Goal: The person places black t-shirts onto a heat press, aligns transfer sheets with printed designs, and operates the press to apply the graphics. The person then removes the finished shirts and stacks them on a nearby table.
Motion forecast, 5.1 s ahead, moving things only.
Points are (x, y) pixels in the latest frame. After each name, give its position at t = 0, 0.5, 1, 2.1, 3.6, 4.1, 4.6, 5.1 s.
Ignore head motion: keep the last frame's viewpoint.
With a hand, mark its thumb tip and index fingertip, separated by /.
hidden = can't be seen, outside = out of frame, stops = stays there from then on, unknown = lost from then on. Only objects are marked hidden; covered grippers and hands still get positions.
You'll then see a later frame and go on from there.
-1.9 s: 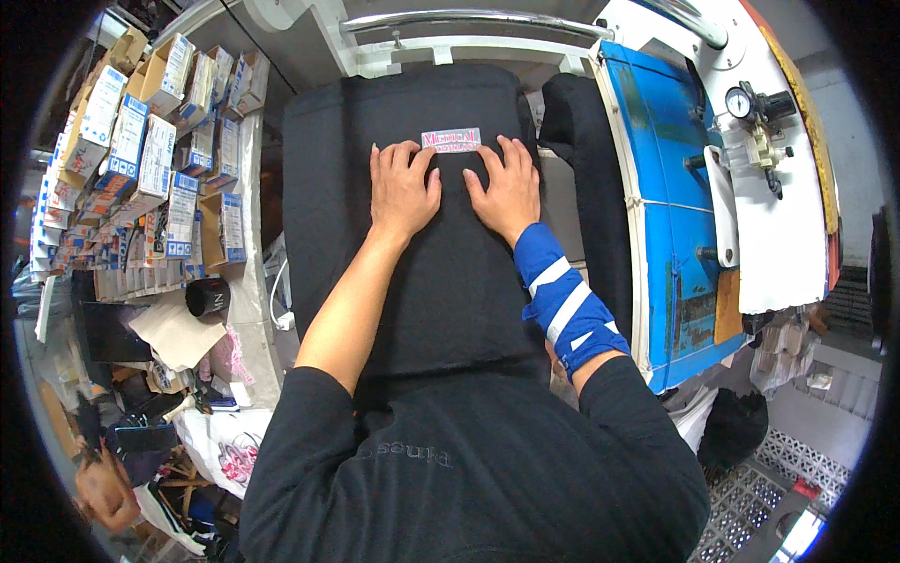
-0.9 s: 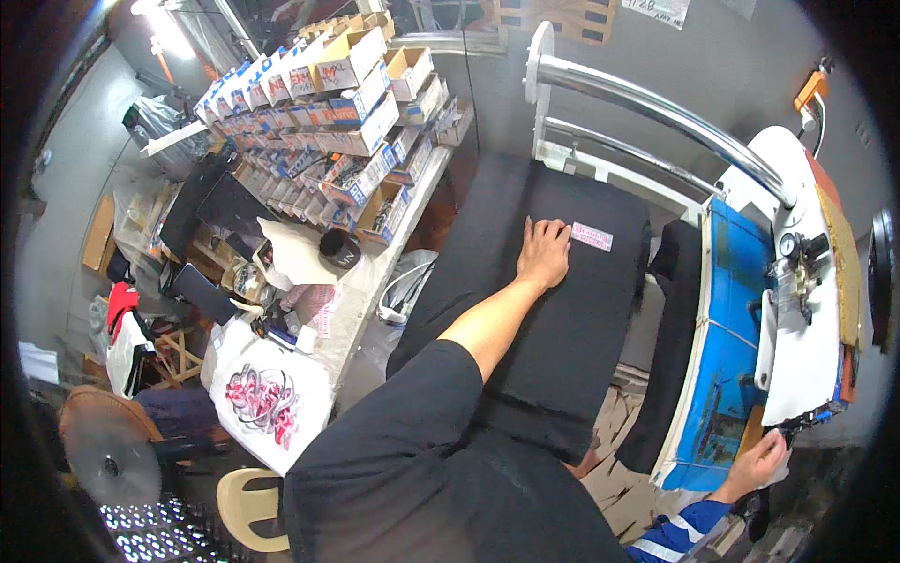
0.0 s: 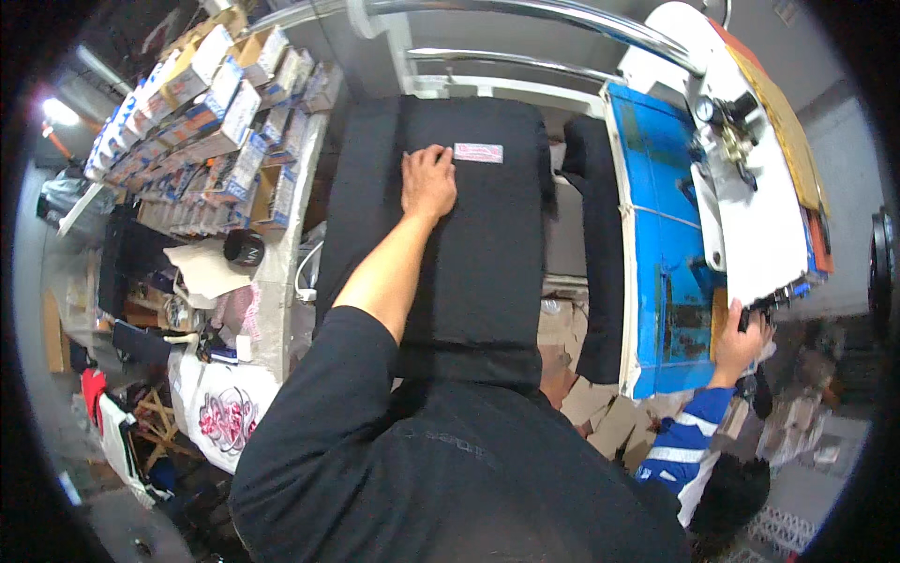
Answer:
heat press head with blue platen: (699, 225) (701, 239) (705, 242) (704, 240) (673, 235) (545, 237) (476, 223) (476, 223)
black Medical Technology t-shirt: (602, 239) (602, 239) (602, 239) (602, 239) (602, 239) (602, 239) (602, 239) (666, 222)
left hand: (450, 168)/(448, 152) (457, 167)/(455, 152) (460, 166)/(459, 153) (458, 166)/(458, 151) (458, 160)/(454, 143) (289, 261)/(287, 246) (319, 378)/(322, 375) (615, 353)/(623, 361)
right hand: (736, 301)/(750, 302) (738, 306)/(751, 310) (741, 303)/(751, 308) (740, 301)/(752, 307) (697, 299)/(719, 308) (550, 316)/(659, 271) (568, 304)/(608, 280) (705, 326)/(721, 328)

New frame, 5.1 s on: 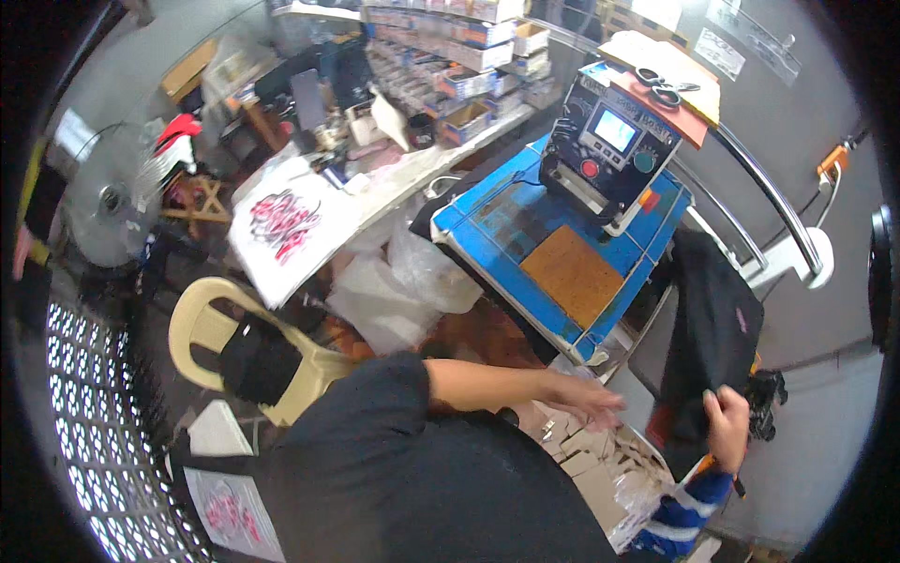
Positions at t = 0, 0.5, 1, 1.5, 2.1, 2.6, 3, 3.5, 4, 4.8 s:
black Medical Technology t-shirt: (710, 338) (631, 494) (483, 509) (546, 515) (674, 481) (785, 390) (706, 358) (687, 368) (682, 381) (681, 385)
left hand: (614, 395)/(611, 419) (614, 483)/(637, 456) (468, 453)/(475, 423) (508, 447)/(508, 434) (581, 377)/(598, 371) (724, 235)/(725, 225) (692, 214)/(686, 211) (696, 240)/(698, 227) (702, 284)/(703, 270) (567, 368)/(567, 374)
right hand: (702, 402)/(713, 417) (709, 401)/(663, 407) (529, 503)/(529, 486) (652, 495)/(655, 485) (736, 493)/(735, 491) (821, 417)/(821, 409) (778, 340)/(777, 337) (763, 329)/(766, 329) (740, 334)/(747, 333) (679, 483)/(665, 475)

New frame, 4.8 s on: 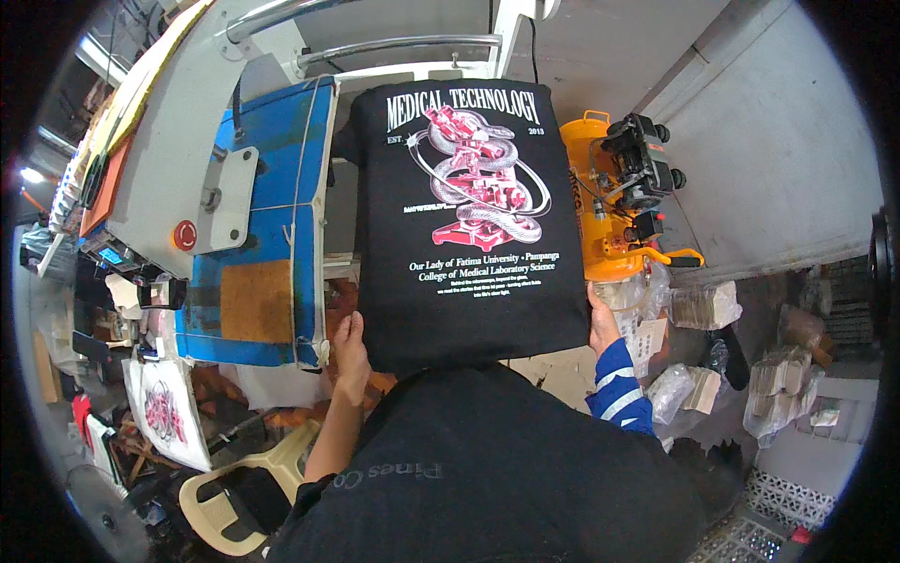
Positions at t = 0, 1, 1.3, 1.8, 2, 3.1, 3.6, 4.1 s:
heat press head with blue platen: (225, 204) (225, 204) (225, 204) (225, 204) (225, 204) (225, 204) (225, 204) (214, 185)
left hand: (354, 314)/(367, 313) (362, 335)/(365, 336) (359, 338)/(373, 334) (356, 343)/(371, 330) (353, 342)/(369, 327) (390, 450)/(385, 450) (148, 366)/(137, 359) (193, 248)/(171, 245)
right hand: (588, 284)/(570, 287) (457, 115)/(470, 97) (471, 105)/(483, 90) (589, 258)/(577, 265) (595, 299)/(583, 298) (391, 108)/(409, 92) (500, 311)/(515, 274) (493, 318)/(515, 287)

